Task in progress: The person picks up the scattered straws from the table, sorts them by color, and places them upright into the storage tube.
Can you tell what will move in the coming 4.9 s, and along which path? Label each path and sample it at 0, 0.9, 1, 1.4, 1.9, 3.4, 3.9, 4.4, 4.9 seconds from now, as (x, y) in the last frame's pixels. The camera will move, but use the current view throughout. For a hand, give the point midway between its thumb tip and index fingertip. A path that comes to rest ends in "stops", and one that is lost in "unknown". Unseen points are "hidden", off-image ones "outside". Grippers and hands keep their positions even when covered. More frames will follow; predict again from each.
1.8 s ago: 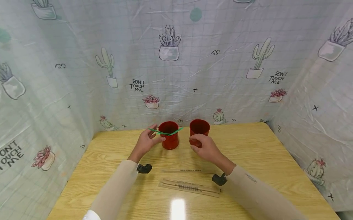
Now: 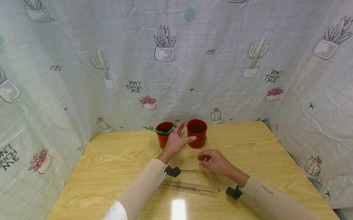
brown paper-wrapped straw: (189, 170) (189, 170) (189, 170) (187, 171) (188, 171) (201, 165) (203, 134) (205, 118) (204, 108)
right hand: (197, 162) (193, 172) (195, 172) (196, 172) (198, 172) (216, 166) (207, 149) (203, 136) (201, 127)

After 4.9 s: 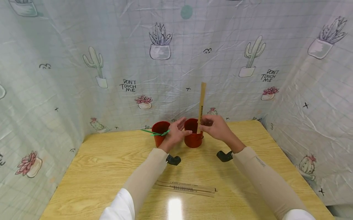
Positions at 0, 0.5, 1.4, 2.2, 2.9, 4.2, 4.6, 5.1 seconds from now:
brown paper-wrapped straw: (201, 108) (197, 108) (185, 126) stops
brown paper-wrapped straw: (186, 185) (186, 185) (186, 185) (186, 185) (185, 185) (202, 111) (192, 114) (186, 122)
right hand: (198, 127) (196, 124) (198, 151) (195, 186) (202, 187) (199, 124) (194, 124) (197, 144)

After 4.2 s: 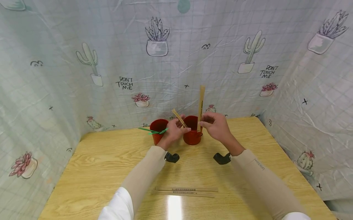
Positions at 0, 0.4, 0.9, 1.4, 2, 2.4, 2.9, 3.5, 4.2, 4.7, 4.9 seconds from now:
brown paper-wrapped straw: (201, 109) (191, 112) (185, 120) stops
brown paper-wrapped straw: (186, 189) (186, 189) (186, 189) (186, 189) (185, 189) (185, 187) (190, 186) (199, 155) (204, 105) (192, 113) (186, 121)
right hand: (198, 122) (193, 122) (196, 143) (197, 177) (196, 190) (197, 189) (200, 185) (210, 154) (201, 117) (195, 125) (198, 126)

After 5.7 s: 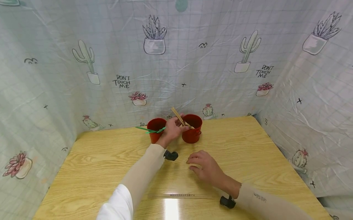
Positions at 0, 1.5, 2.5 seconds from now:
brown paper-wrapped straw: (180, 196) (186, 187) (200, 124)
right hand: (187, 167) (200, 184) (201, 131)

